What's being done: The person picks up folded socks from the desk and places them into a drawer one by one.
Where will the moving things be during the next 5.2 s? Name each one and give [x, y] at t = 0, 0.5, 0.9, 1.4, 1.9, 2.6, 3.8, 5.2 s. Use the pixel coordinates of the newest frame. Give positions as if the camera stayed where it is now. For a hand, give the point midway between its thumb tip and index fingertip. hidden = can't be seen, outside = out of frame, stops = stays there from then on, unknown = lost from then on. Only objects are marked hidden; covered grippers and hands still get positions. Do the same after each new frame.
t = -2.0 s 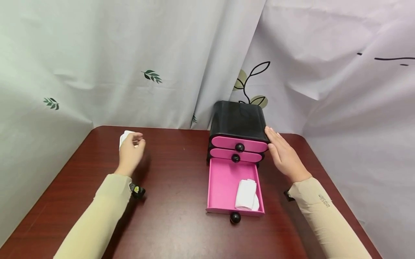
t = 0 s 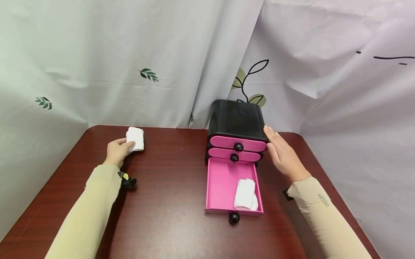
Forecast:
folded white socks: [135, 139] [147, 137] [157, 138] [171, 149] [183, 158] [203, 168] [226, 186] [223, 183]
left hand: [126, 141] [138, 140] [150, 142] [162, 152] [175, 161] [195, 172] [215, 186] [227, 200]

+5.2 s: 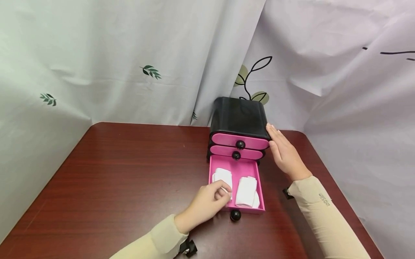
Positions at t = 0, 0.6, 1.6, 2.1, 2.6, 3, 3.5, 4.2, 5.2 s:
pink drawer with black knob: [235, 185] [235, 185] [235, 184] [234, 180] [235, 176] [234, 173] [234, 173] [234, 173] [233, 166]
left hand: [228, 198] [231, 221] [233, 220] [233, 210] [232, 198] [231, 192] [231, 191] [231, 190] [230, 175]

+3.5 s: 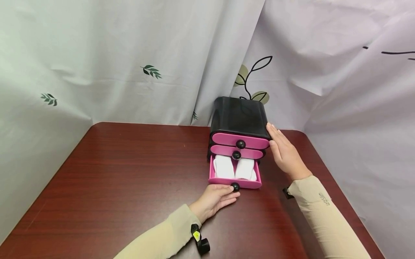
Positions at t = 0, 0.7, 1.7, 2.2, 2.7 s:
pink drawer with black knob: [235, 173] [234, 173] [234, 165] [234, 161] [234, 161]
left hand: [232, 190] [231, 190] [230, 175] [230, 166] [227, 165]

